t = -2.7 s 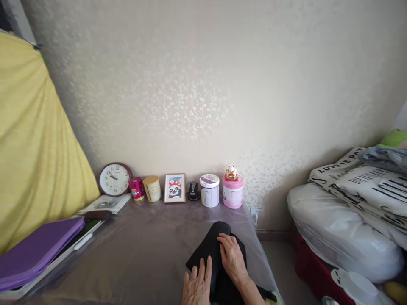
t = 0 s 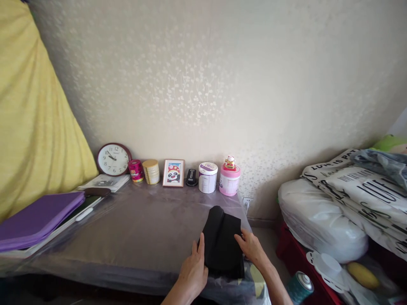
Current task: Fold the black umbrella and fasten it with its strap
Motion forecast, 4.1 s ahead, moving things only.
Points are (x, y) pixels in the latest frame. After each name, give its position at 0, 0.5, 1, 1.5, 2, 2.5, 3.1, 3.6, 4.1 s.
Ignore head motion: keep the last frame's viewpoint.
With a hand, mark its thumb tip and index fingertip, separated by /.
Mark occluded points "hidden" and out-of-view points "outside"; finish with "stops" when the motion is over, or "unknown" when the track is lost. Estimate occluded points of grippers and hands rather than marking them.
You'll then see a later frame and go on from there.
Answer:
left hand: (200, 269)/(202, 234) (201, 272)/(202, 238) (198, 267)/(197, 246) (201, 268)/(210, 243) (197, 268)/(209, 241) (195, 275)/(206, 240) (195, 277)/(207, 240) (198, 276)/(205, 241) (199, 272)/(202, 245)
right hand: (236, 233)/(237, 238) (212, 216)/(212, 218) (205, 219)/(203, 219) (204, 229)/(199, 230) (210, 210)/(207, 213) (236, 214)/(235, 213) (236, 238)/(237, 236) (215, 219)/(214, 217) (207, 221)/(208, 217)

